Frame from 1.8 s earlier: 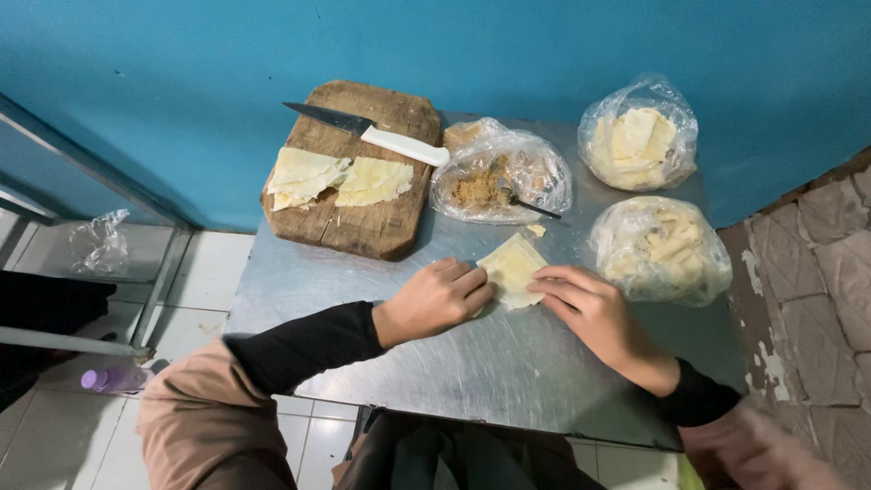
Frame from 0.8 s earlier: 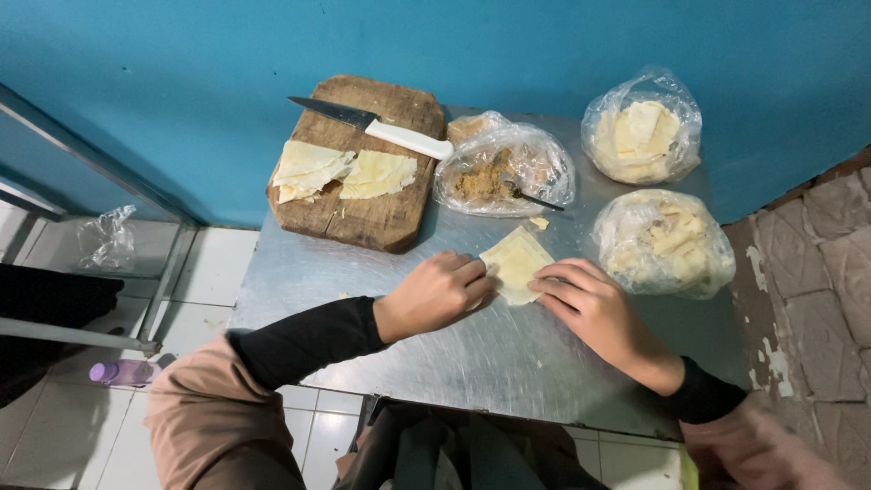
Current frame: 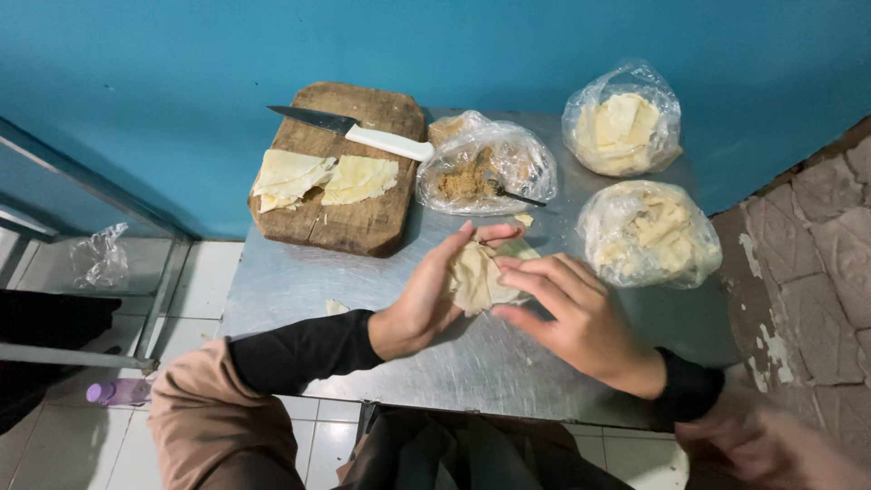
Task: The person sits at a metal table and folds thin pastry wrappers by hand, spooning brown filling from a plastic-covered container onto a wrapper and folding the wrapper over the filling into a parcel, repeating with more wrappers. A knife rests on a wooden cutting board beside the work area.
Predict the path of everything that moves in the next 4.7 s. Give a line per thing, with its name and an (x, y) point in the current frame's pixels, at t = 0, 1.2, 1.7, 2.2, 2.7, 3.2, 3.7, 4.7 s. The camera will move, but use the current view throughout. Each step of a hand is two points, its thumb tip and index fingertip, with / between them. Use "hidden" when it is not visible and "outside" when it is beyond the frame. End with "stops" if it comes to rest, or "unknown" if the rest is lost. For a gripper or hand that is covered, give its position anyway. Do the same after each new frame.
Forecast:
thin pale pastry wrapper: (475, 278) (476, 281) (466, 260) (467, 254) (468, 259) (461, 245) (458, 204) (474, 256)
thin pale pastry wrapper: hidden (496, 321) (488, 309) (488, 300) (499, 294) (516, 271) (501, 264) (504, 291)
torn pastry scrap: hidden (512, 269) (649, 112) hidden hidden hidden hidden hidden
left hand: (468, 227)/(515, 232) (469, 243)/(502, 248) (459, 236)/(497, 215) (457, 229)/(503, 214) (462, 230)/(500, 225) (477, 232)/(503, 236) (447, 203)/(467, 191) (507, 266)/(495, 269)
right hand: (500, 317)/(508, 276) (524, 277)/(517, 265) (656, 102)/(658, 93) (508, 228)/(508, 216) (505, 260)/(501, 250) (524, 225)/(521, 215) (540, 229)/(534, 215) (541, 241)/(533, 234)

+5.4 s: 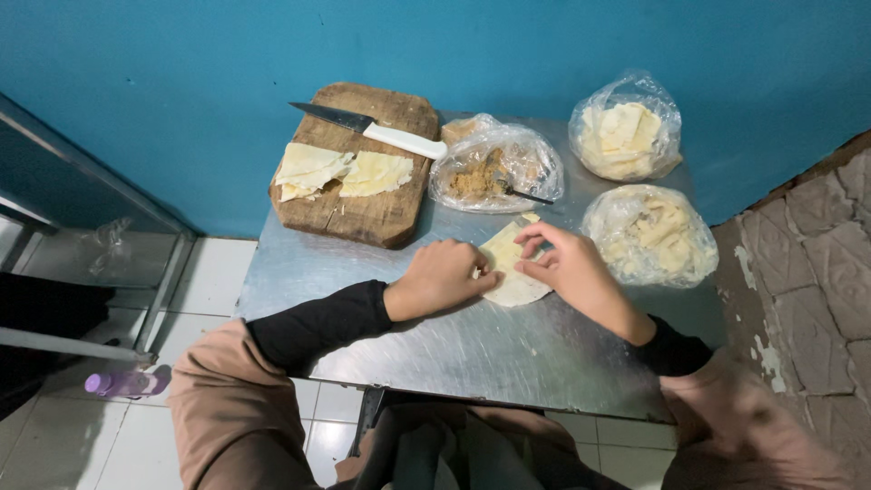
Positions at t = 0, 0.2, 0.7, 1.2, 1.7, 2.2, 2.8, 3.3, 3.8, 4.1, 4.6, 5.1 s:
thin pale pastry wrapper: (478, 253) (477, 254) (474, 256) (482, 277) (489, 292) (492, 293) (489, 286) (511, 250) (519, 254) (509, 249) (517, 270) (513, 286)
torn pastry scrap: hidden hidden hidden hidden (648, 114) (634, 126) hidden hidden hidden hidden hidden hidden
left hand: (498, 279)/(480, 281) (498, 273)/(477, 276) (478, 214)/(508, 242) (494, 252)/(509, 264) (498, 273)/(519, 286) (482, 234)/(549, 276) (489, 245)/(532, 263) (506, 267)/(514, 255) (510, 265)/(515, 267) (505, 247)/(500, 248) (508, 275)/(493, 272) (499, 298)/(486, 285)
right hand: (518, 268)/(520, 243) (516, 268)/(519, 255) (514, 262)/(523, 244) (512, 272)/(514, 258) (650, 108)/(652, 102) (599, 123)/(606, 107) (509, 280)/(504, 268) (537, 258)/(533, 248) (536, 245)/(531, 236) (523, 267)/(517, 237) (532, 277)/(534, 264) (519, 307)/(538, 278)

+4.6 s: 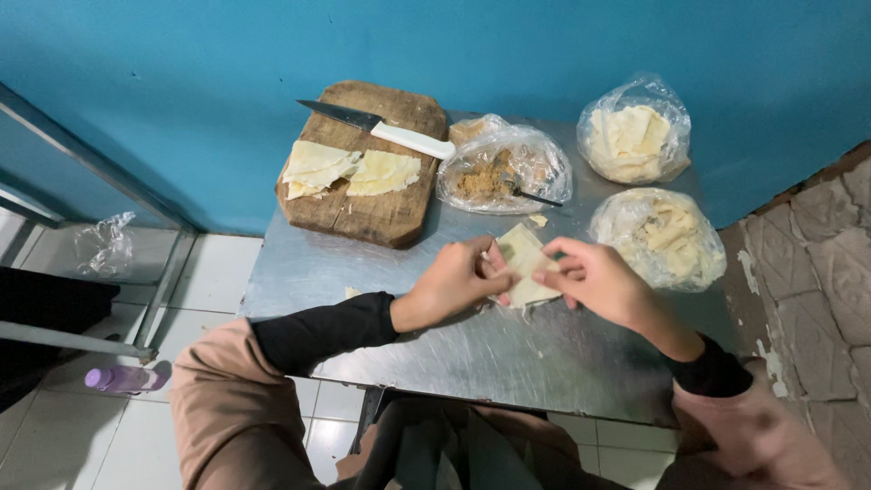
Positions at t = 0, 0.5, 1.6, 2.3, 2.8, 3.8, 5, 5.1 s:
thin pale pastry wrapper: (524, 271) (519, 286) stops
left hand: (515, 277)/(499, 273) (505, 299)/(492, 286) (499, 292)/(490, 276) (496, 289)/(497, 261) (495, 289)/(494, 258) (500, 304)/(509, 282) (479, 303)/(491, 285) (478, 303)/(492, 286)
right hand: (538, 279)/(539, 266) (524, 309)/(543, 280) (543, 284)/(542, 270) (535, 281)/(528, 261) (531, 287)/(524, 265) (525, 289)/(521, 269) (710, 284)/(701, 241) (694, 281)/(684, 246)

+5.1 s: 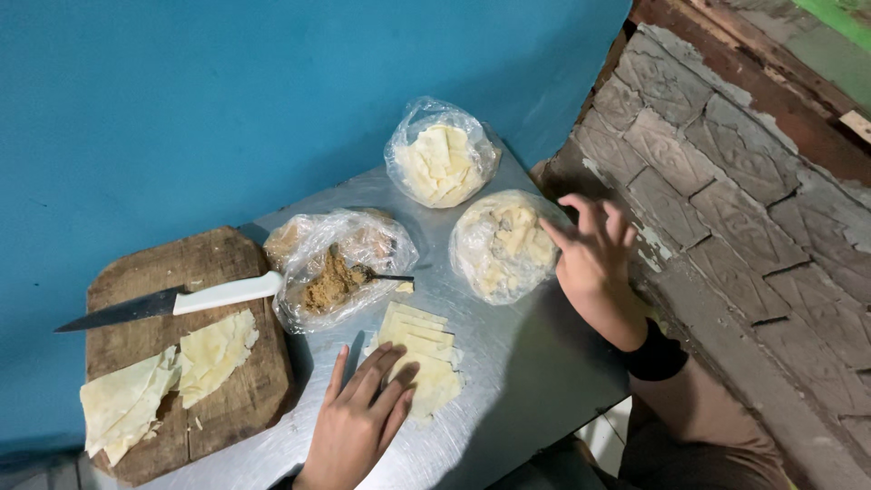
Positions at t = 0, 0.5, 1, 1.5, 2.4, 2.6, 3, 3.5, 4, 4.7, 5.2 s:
left hand: (407, 397)/(411, 371) (410, 395)/(412, 370) (408, 395)/(413, 367) (429, 399)/(424, 363) (437, 405)/(422, 374) (433, 405)/(418, 379) (421, 401)/(416, 373) (422, 403)/(414, 371) (421, 402)/(413, 373) (423, 400)/(415, 372) (434, 395)/(420, 373)
right hand: (570, 249)/(545, 225) (557, 264)/(529, 233) (555, 261)/(531, 248) (499, 312)/(453, 324) (496, 325)/(445, 332) (507, 323)/(461, 323) (583, 250)/(547, 218) (563, 253)/(529, 219) (563, 265)/(524, 238) (550, 254)/(526, 248) (460, 308)/(419, 330)

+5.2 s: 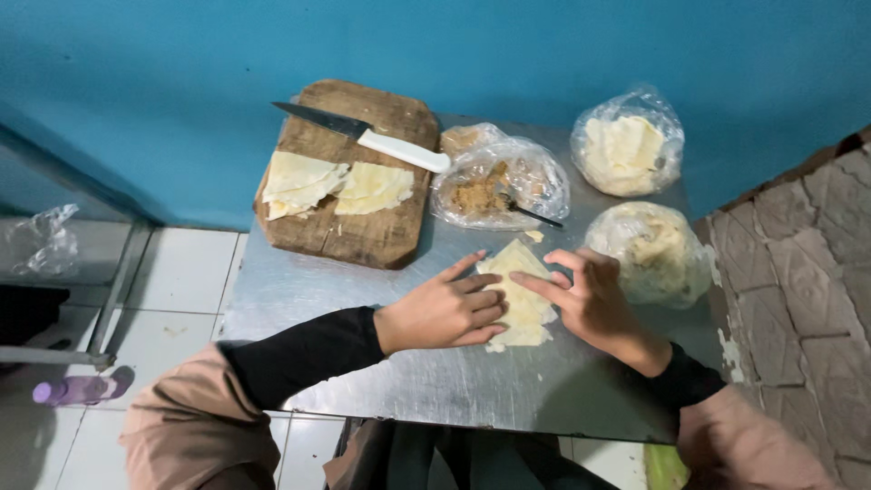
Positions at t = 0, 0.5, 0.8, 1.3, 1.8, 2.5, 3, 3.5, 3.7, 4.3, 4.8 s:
right hand: (557, 279)/(516, 274) (570, 280)/(522, 274) (580, 276)/(532, 263) (552, 267)/(515, 262) (558, 279)/(519, 260) (556, 266)/(510, 253) (560, 253)/(521, 226) (548, 310)/(510, 294) (554, 298)/(509, 291) (560, 267)/(510, 259) (558, 248)/(519, 231)

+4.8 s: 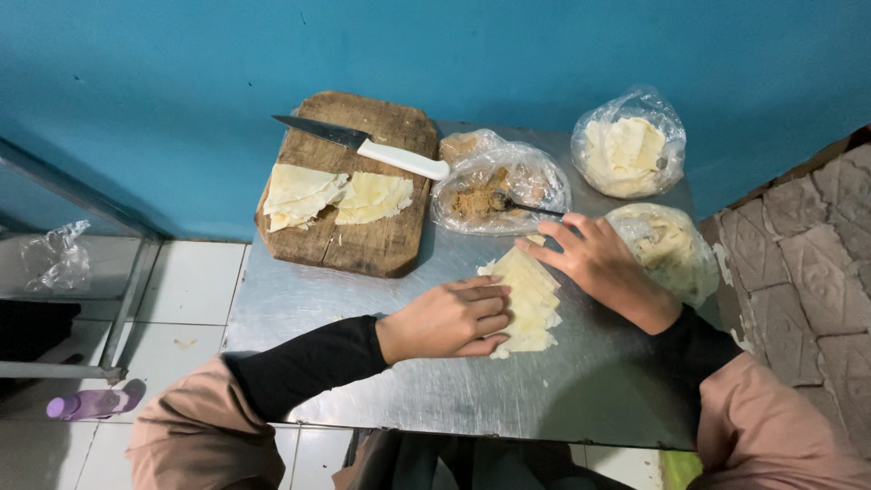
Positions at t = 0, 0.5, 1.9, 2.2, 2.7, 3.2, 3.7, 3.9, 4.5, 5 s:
right hand: (562, 253)/(521, 236) (584, 265)/(529, 247) (686, 296)/(673, 252) (677, 293)/(655, 259) (699, 289)/(662, 271) (561, 306)/(512, 298) (591, 302)/(545, 292) (561, 310)/(516, 305) (581, 273)/(517, 277) (567, 250)/(516, 244)

